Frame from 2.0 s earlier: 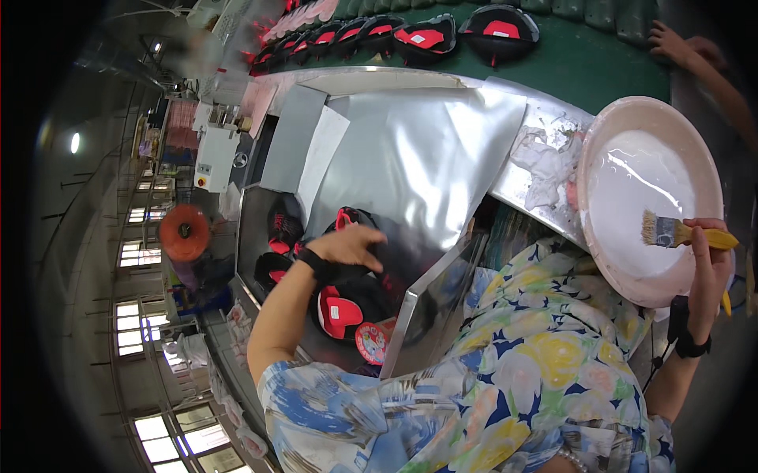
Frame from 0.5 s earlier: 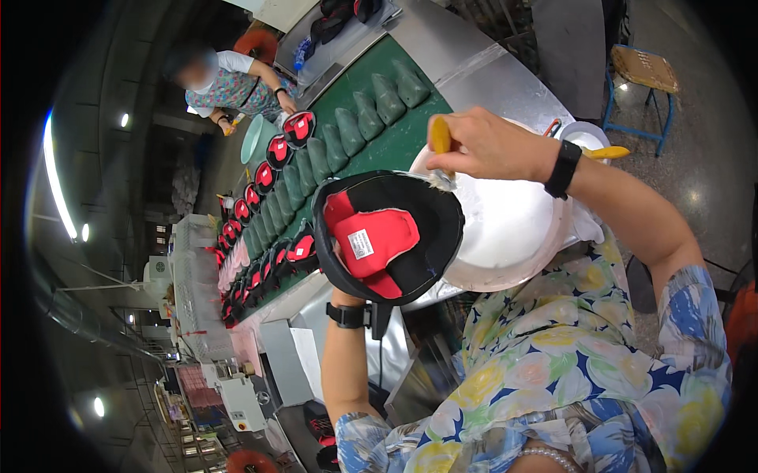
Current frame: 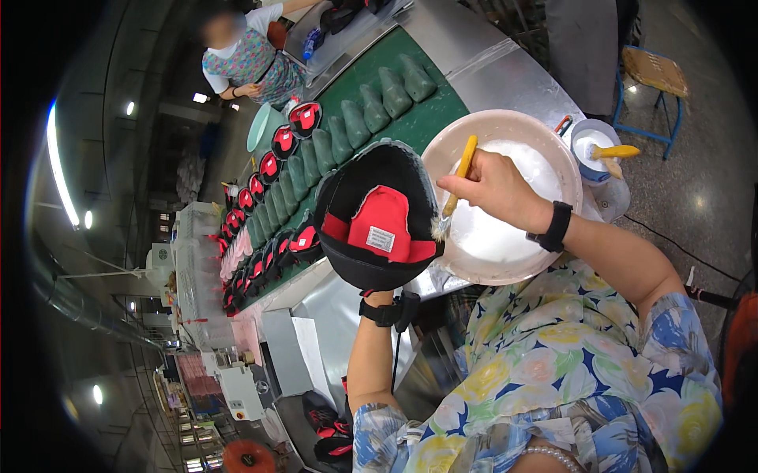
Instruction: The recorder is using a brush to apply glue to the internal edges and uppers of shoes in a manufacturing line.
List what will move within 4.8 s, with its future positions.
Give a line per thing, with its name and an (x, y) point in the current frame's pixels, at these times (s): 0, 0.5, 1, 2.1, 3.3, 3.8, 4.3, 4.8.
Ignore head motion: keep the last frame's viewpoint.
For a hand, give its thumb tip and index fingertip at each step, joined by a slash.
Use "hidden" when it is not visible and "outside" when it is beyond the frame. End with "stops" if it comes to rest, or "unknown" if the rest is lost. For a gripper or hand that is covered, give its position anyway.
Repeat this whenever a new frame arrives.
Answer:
yellow-handled glue brush: (457, 187) (462, 180) (428, 208) (502, 169) (494, 206) (535, 166) (563, 162) (548, 163)
black shoe upper with red lining: hidden (402, 243) (438, 267) hidden (403, 215) (370, 205) (345, 186) (334, 196)
right hand: (444, 184)/(462, 181) (460, 187)/(460, 174) (425, 229)/(423, 214) (501, 188)/(505, 177) (491, 212)/(494, 199) (534, 169)/(535, 161) (566, 150)/(564, 149) (547, 149)/(543, 147)

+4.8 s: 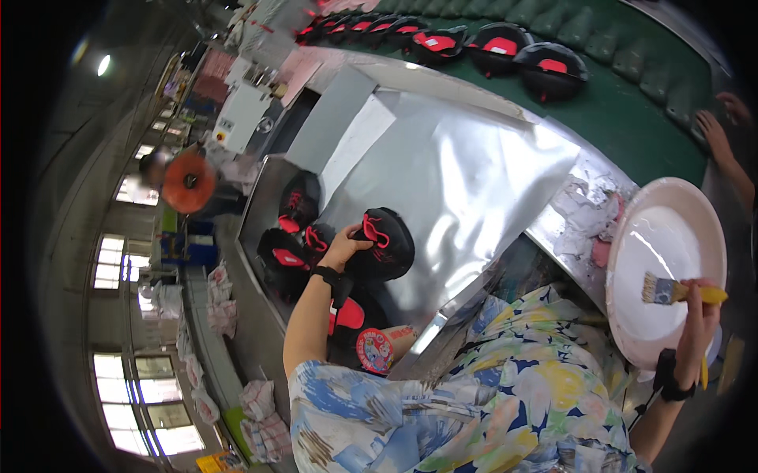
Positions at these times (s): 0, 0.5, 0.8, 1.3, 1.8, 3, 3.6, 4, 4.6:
yellow-handled glue brush: (683, 292) (676, 299) (682, 274) (685, 271) (679, 244) (700, 267) (700, 278) (725, 300) (701, 280)
black shoe upper with red lining: (381, 244) (411, 213) (453, 135) (629, 219) (558, 152) (654, 177) (699, 224) (640, 269) (647, 278)
left hand: (374, 240)/(367, 227) (409, 204)/(404, 192) (446, 133)/(446, 120) (573, 159)/(574, 143) (531, 128)/(532, 121) (627, 139)/(618, 116) (663, 174)/(679, 153) (648, 219)/(663, 202) (644, 236)/(653, 206)
right hand: (695, 290)/(693, 282) (686, 292)/(685, 288) (689, 256)/(681, 249) (682, 257)/(670, 248) (672, 238)/(673, 238) (710, 259)/(703, 262) (713, 269)/(705, 263) (713, 311)/(727, 303) (704, 277)/(708, 267)

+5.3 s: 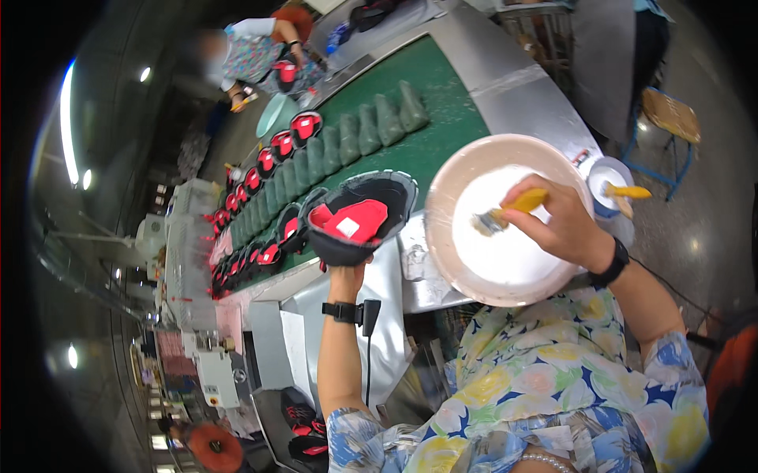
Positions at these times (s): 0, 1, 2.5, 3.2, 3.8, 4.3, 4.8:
yellow-handled glue brush: (509, 210) (512, 198) (557, 192) (553, 217) (527, 204) (458, 237) (472, 224)
black shoe upper with red lining: (359, 218) (422, 249) (329, 206) stops
black shoe upper with red lining: hidden hidden hidden (350, 353) (377, 297) (333, 300) hidden
black shoe upper with red lining: hidden hidden hidden (363, 366) (395, 298) hidden hidden
black shoe upper with red lining: hidden hidden hidden (332, 338) (355, 290) hidden hidden
black shoe upper with red lining: hidden hidden hidden (316, 321) (332, 279) hidden hidden
left hand: (346, 232)/(350, 219) (369, 214)/(392, 199) (304, 356)/(296, 358) (320, 326)/(301, 312) (349, 286)/(336, 284) (333, 308)/(311, 295) (284, 380)/(267, 372)
right hand: (505, 222)/(510, 205) (500, 201)/(511, 184) (566, 164)/(559, 165) (558, 198)/(558, 195) (523, 198)/(531, 192) (469, 253)/(468, 240) (487, 242)/(486, 231)

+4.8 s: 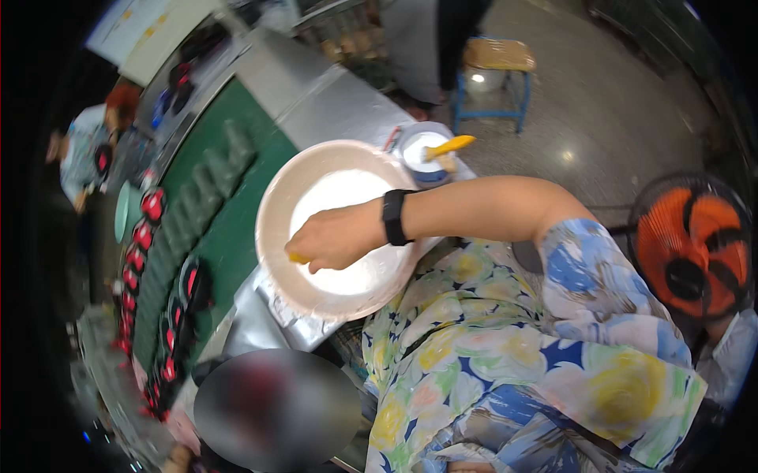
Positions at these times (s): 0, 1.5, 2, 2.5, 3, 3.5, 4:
yellow-handled glue brush: (298, 257) (278, 199) (285, 221) (229, 277) (256, 244) (325, 234) (352, 225)
black shoe upper with red lining: hidden (225, 269) (220, 262) (297, 320) (283, 310) (215, 278) (195, 298)
left hand: (233, 466)/(218, 465) (213, 289)/(195, 275) (200, 272)/(185, 254) (264, 281)/(265, 256) (237, 311)/(246, 283) (216, 299)/(209, 290) (199, 323)/(185, 335)
right hand: (320, 267)/(315, 256) (260, 195)/(287, 179) (270, 215)/(287, 207) (241, 296)/(232, 274) (251, 258)/(257, 234) (324, 225)/(328, 214) (350, 207)/(348, 200)

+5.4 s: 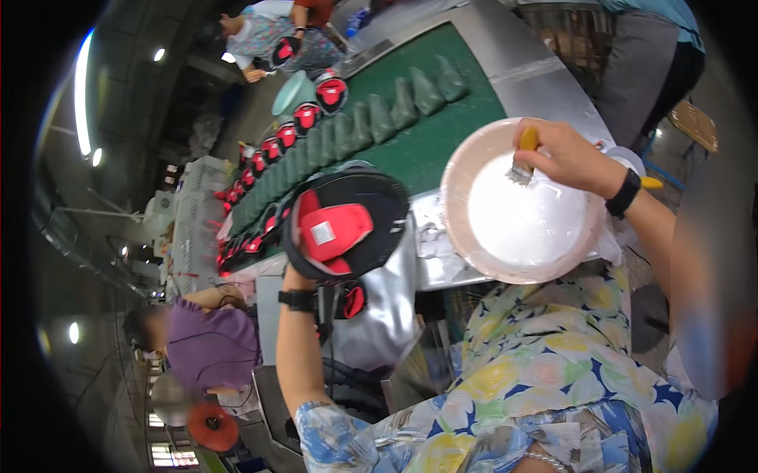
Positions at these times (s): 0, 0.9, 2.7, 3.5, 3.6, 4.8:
yellow-handled glue brush: (525, 156) (498, 162) (529, 171) (545, 182) (504, 185) (421, 158)
black shoe upper with red lining: (347, 225) (416, 165) (364, 182) (329, 181) stops
black shoe upper with red lining: (315, 292) (315, 292) (315, 292) (318, 281) (317, 293) (382, 241)
left hand: (301, 246)/(303, 216) (382, 203)/(365, 180) (357, 198)/(354, 188) (330, 299)/(325, 272) (338, 306)/(331, 285) (301, 251)/(317, 227)
right hand: (509, 164)/(514, 154) (487, 149)/(502, 153) (525, 163)/(531, 154) (543, 172)/(546, 170) (501, 186)/(506, 185) (417, 166)/(423, 144)

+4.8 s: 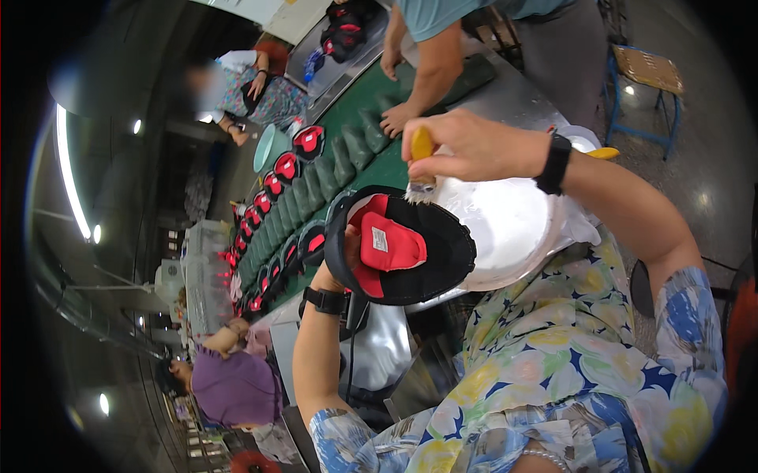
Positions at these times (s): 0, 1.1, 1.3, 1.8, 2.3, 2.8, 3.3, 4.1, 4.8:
yellow-handled glue brush: (422, 166) (459, 170) (430, 200) (453, 202) (455, 193) (458, 191) (501, 191) (505, 194) (474, 161)
black shoe upper with red lining: (400, 245) (391, 229) (422, 267) (420, 265) (381, 238) (349, 212) (352, 193) (340, 208) (340, 208)
black shoe upper with red lining: hidden (327, 310) (327, 310) (327, 310) (327, 310) (327, 310) (327, 310) (348, 311) (394, 250)
left hand: (328, 267)/(339, 244) (370, 227)/(368, 201) (397, 240)/(416, 224) (395, 244)/(411, 224) (356, 248)/(373, 221) (354, 230)/(328, 220) (362, 234)/(345, 222) (346, 302)/(334, 295) (338, 246)/(354, 223)
right hand: (419, 173)/(422, 154) (455, 169)/(461, 158) (433, 214)/(435, 196) (439, 207)/(450, 191) (441, 193)/(464, 183) (449, 182)/(464, 184) (500, 177)/(507, 172) (499, 190)/(507, 183) (472, 167)/(474, 155)

